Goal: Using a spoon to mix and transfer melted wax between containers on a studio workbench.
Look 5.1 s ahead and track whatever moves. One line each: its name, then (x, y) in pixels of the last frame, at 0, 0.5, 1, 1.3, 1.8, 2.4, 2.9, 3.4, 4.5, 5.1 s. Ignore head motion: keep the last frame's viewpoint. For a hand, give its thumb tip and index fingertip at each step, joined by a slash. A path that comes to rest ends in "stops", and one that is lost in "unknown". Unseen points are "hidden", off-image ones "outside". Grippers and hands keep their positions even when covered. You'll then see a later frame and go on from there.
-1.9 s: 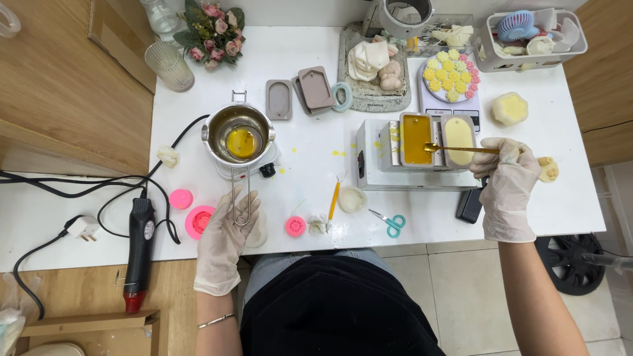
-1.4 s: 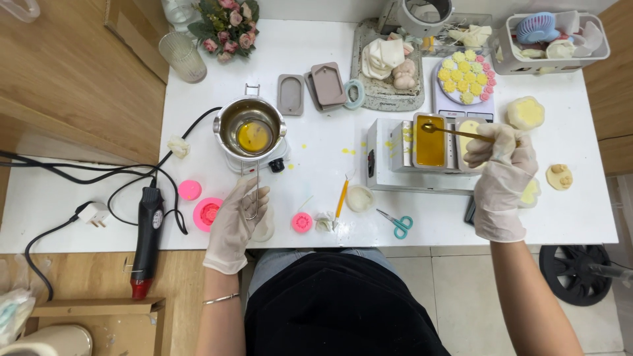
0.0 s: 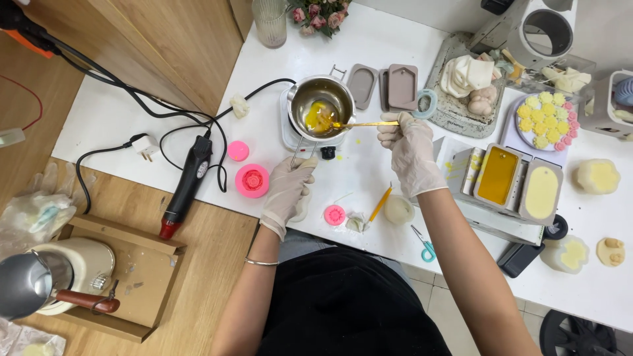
long gold spoon: (365, 125) (472, 153) (526, 202) (524, 204) (524, 198) (528, 195) (532, 189) (529, 200) (540, 196) (556, 194)
right hand: (401, 115)/(387, 118) (519, 153)/(501, 155) (582, 211)/(558, 207) (584, 207)/(556, 207) (582, 199)/(555, 200) (588, 194)/(559, 197) (590, 191)/(563, 193) (590, 198)/(559, 201) (599, 198)/(570, 199) (609, 211)/(577, 204)

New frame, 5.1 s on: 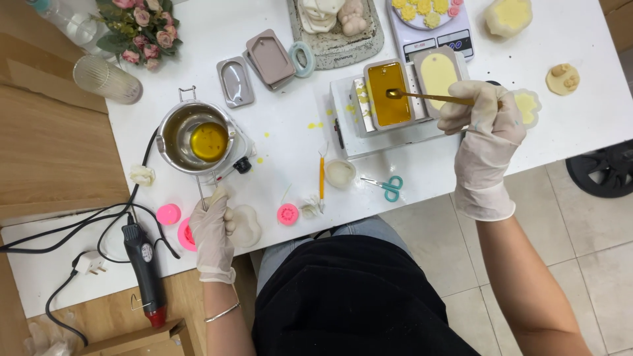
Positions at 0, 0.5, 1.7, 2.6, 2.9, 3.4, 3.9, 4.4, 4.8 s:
long gold spoon: (430, 97) (222, 135) (272, 115) (425, 104) (425, 106) (425, 104) (438, 100) (425, 90) (419, 85)
right hand: (481, 89)/(456, 94) (250, 111)/(238, 121) (308, 90)/(294, 98) (471, 76)/(450, 88) (471, 73)/(451, 87) (471, 66)/(450, 85) (485, 53)/(461, 78) (450, 41)/(441, 62) (444, 32)/(441, 52)

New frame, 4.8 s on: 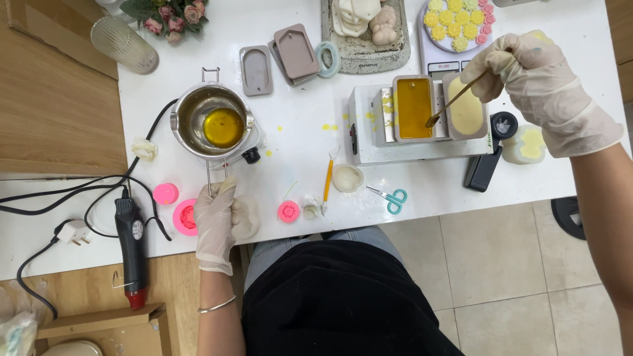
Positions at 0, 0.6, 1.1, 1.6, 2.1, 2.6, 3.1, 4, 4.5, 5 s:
long gold spoon: (454, 100) (305, 97) (253, 114) (273, 109) (419, 92) (463, 109) (459, 108) (449, 104) (447, 101) (338, 92)
right hand: (490, 51)/(481, 70) (346, 65)/(330, 80) (271, 84)/(266, 99) (302, 79)/(291, 93) (465, 70)/(449, 79) (520, 68)/(494, 90) (505, 60)/(492, 82) (479, 66)/(472, 89) (477, 63)/(474, 85) (394, 56)/(370, 69)

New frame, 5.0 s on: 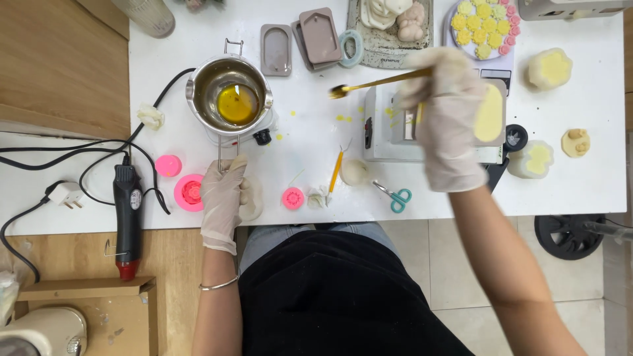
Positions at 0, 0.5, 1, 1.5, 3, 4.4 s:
long gold spoon: (380, 82) (269, 103) (277, 94) (299, 89) (477, 99) (273, 97)
steel melting pot with wire handle: (229, 97) (238, 94) (242, 92) (232, 93) (233, 96) (240, 92)
right hand: (450, 53)/(418, 64) (297, 81)/(286, 91) (304, 61)/(294, 76) (339, 61)/(323, 73) (546, 74)/(513, 88) (299, 70)/(288, 83)

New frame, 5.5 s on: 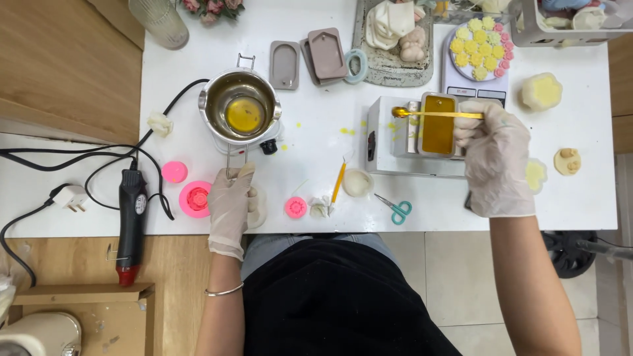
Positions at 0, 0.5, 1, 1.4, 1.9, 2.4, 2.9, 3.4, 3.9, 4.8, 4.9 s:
long gold spoon: (438, 114) (472, 139) (469, 123) (478, 122) (474, 115) (286, 116) (284, 107) (291, 106) (390, 98) (497, 144) (501, 141)
right hand: (486, 104)/(468, 107) (530, 129)/(505, 136) (525, 110)/(501, 118) (535, 113)/(508, 120) (517, 124)/(499, 123) (319, 97)/(305, 104) (311, 81)/(302, 92) (328, 81)/(313, 93) (441, 79)/(420, 88) (558, 130)/(532, 140) (563, 127)/(535, 137)

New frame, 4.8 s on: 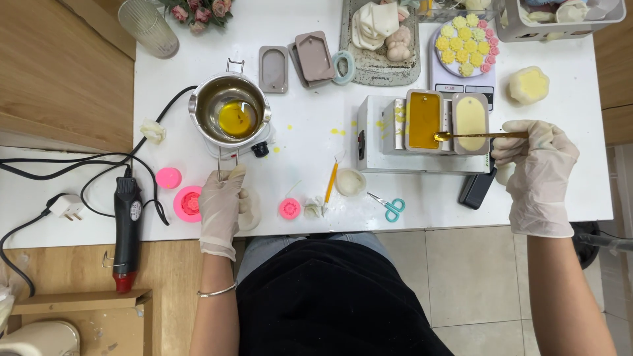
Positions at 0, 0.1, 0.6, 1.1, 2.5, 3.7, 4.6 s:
long gold spoon: (481, 135) (484, 133) (482, 120) (471, 112) (270, 126) (447, 142) (457, 142)
steel melting pot with wire handle: (230, 111) (230, 111) (229, 113) (227, 115) (243, 113) (249, 114) (253, 118)
left hand: (242, 166)/(237, 179) (243, 167)/(238, 178) (241, 168)/(237, 179) (241, 170)/(236, 181) (244, 171)/(238, 176) (250, 167)/(249, 179) (255, 172)/(252, 182)
right hand: (538, 118)/(513, 129) (542, 115)/(516, 126) (542, 105)/(516, 115) (538, 115)/(506, 112) (301, 108)/(290, 117) (489, 153)/(473, 148) (508, 149)/(488, 148)

